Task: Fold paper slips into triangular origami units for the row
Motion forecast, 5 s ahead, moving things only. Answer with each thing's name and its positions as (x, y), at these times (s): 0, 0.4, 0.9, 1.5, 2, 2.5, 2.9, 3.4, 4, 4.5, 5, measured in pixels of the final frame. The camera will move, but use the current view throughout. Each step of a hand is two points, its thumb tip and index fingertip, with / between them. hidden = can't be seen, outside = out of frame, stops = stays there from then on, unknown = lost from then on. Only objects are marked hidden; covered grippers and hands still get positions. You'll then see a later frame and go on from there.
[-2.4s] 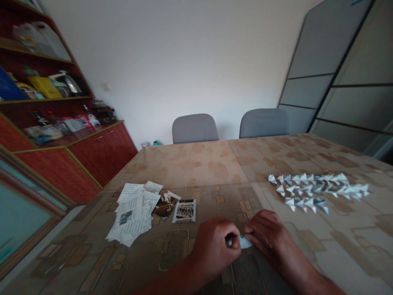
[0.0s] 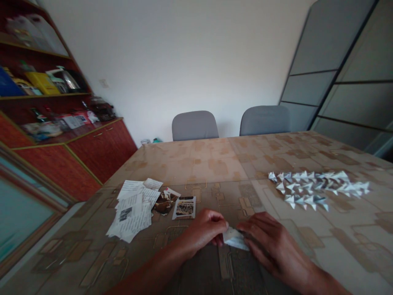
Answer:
small printed paper slip: (235, 238) (239, 229) (241, 233) (239, 229) stops
left hand: (228, 226)/(227, 234) (224, 218)/(230, 218) (234, 238)/(226, 241) (234, 236)/(231, 242) (227, 234)/(232, 218) (248, 268)/(241, 250) (248, 279)/(241, 247) (246, 281)/(239, 244) (247, 279)/(240, 243) (247, 278)/(242, 244) (248, 280)/(242, 248)
right hand: (248, 238)/(235, 232) (253, 227)/(249, 230) (253, 231)/(243, 235) (258, 240)/(239, 229) (243, 224)/(248, 233) (246, 227)/(250, 230) (245, 226)/(250, 230) (245, 225)/(250, 231) (245, 226)/(244, 227) (241, 227)/(244, 232) (241, 230)/(242, 230)

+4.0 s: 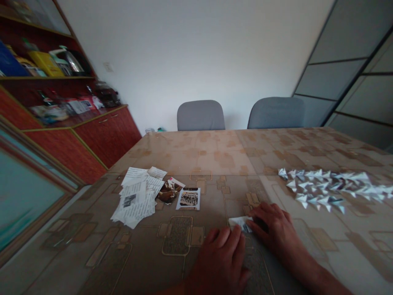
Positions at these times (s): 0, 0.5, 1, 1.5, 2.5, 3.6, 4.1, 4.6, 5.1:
small printed paper slip: (242, 224) (241, 224) (241, 224) (241, 225) (242, 225) (243, 225) (242, 226) (246, 222) (246, 233)
left hand: (251, 274)/(246, 238) (251, 273)/(247, 240) (252, 275)/(247, 243) (251, 269)/(246, 246) (250, 264)/(247, 248) (240, 252)/(240, 242) (239, 256)/(240, 245) (232, 227)/(234, 233) (232, 229)/(239, 233)
right hand: (251, 222)/(250, 222) (247, 222)/(250, 227) (247, 225)/(247, 225) (246, 224)/(246, 224) (255, 222)/(251, 202) (255, 226)/(250, 227) (258, 223)/(253, 223) (251, 229)/(246, 226) (251, 228)/(253, 235)

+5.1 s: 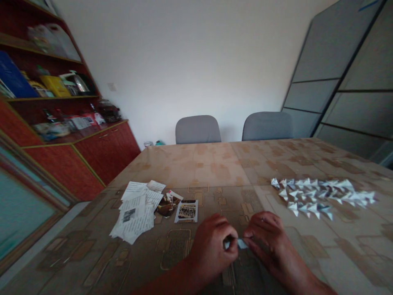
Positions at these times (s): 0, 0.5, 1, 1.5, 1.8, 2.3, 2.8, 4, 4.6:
small printed paper slip: (241, 243) (251, 235) (243, 244) (234, 223) (243, 228) (241, 225) (241, 227) (244, 237) (239, 236)
left hand: (229, 240)/(235, 244) (216, 225)/(222, 228) (233, 241)/(238, 245) (222, 222)/(225, 229) (228, 229)/(234, 234) (223, 222)/(222, 211) (231, 229)/(230, 237) (243, 256)/(245, 244) (233, 243)/(237, 247)
right hand: (246, 237)/(248, 245) (257, 225)/(258, 232) (248, 239)/(245, 242) (265, 215)/(266, 224) (258, 218)/(254, 248) (254, 226)/(260, 244) (253, 233)/(253, 240) (248, 236)/(248, 245) (246, 239)/(243, 239)

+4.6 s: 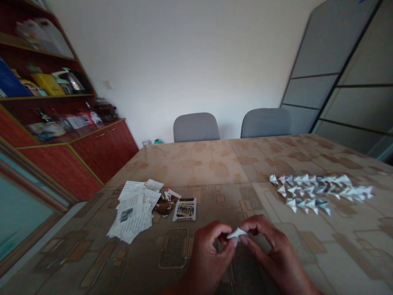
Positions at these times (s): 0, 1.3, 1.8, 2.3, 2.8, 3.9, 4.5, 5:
small printed paper slip: (237, 234) (243, 230) (244, 229) (243, 231) (243, 233) (244, 232) (243, 233) (243, 237)
left hand: (231, 240)/(235, 244) (242, 258)/(245, 242) (244, 262)/(246, 245) (240, 260)/(242, 246) (241, 260)/(245, 246) (245, 264)/(247, 249) (236, 241)/(240, 239) (235, 233)/(239, 239)
right hand: (244, 237)/(241, 236) (245, 227)/(243, 227) (252, 231)/(246, 213) (252, 226)/(246, 214) (246, 218)/(244, 213) (256, 230)/(249, 219) (248, 239)/(244, 235) (246, 231)/(247, 241)

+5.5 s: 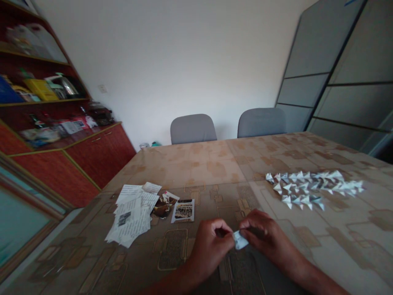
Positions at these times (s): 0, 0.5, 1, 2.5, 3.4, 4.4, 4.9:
small printed paper slip: (239, 240) (244, 236) stops
left hand: (234, 236)/(235, 243) (238, 246)/(243, 238) (242, 248)/(243, 245) (245, 244)/(240, 240) (244, 238)/(239, 244) (239, 236)/(240, 237) (236, 236)/(237, 237)
right hand: (241, 230)/(242, 239) (242, 224)/(241, 228) (246, 221)/(245, 225) (248, 236)/(250, 239) (248, 237)/(252, 240) (250, 235)/(251, 240) (251, 236)/(252, 238)

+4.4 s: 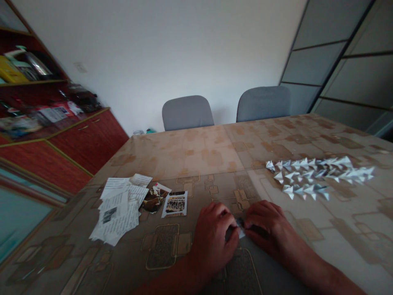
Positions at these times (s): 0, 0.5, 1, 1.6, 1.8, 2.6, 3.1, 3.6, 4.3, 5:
small printed paper slip: (240, 228) (240, 228) (241, 228) (240, 227) (239, 228) (240, 227) (236, 236) stops
left hand: (235, 229)/(236, 231) (232, 229)/(233, 230) (231, 227)/(232, 228) (231, 227)/(232, 228) (232, 227)/(231, 224) (234, 243)/(238, 232) (229, 244)/(234, 234) (228, 245)/(234, 233) (227, 245)/(231, 237) (225, 255)/(231, 247)
right hand: (247, 228)/(248, 234) (248, 229)/(248, 231) (256, 224)/(251, 224) (249, 225)/(249, 224) (248, 225)/(248, 224) (243, 214)/(241, 215) (245, 231)/(244, 237) (242, 230)/(241, 232) (237, 245)/(241, 248) (236, 232)/(238, 235)

